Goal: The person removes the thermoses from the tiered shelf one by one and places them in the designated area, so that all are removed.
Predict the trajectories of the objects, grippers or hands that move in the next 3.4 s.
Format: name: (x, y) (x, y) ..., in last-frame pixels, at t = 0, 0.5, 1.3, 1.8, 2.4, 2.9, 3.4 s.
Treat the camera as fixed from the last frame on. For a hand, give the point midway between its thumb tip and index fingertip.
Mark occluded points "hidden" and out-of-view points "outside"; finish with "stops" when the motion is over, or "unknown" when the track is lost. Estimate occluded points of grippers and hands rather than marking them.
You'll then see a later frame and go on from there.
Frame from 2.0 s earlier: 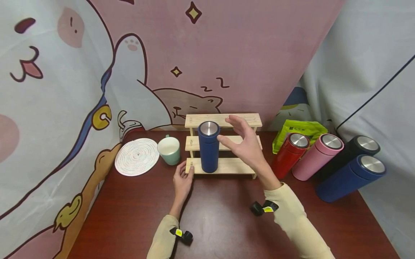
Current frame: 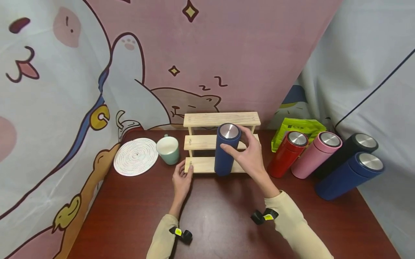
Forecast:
blue thermos with silver top: (226, 150) (239, 152) (264, 159) (282, 166) (300, 171) (309, 172) (310, 172)
right hand: (232, 136) (249, 138) (277, 146) (297, 153) (318, 157) (327, 159) (331, 160)

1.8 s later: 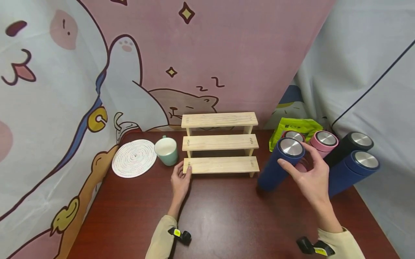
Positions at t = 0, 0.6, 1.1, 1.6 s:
blue thermos with silver top: (279, 165) (298, 170) (307, 171) (308, 171)
right hand: (294, 152) (314, 156) (324, 157) (327, 158)

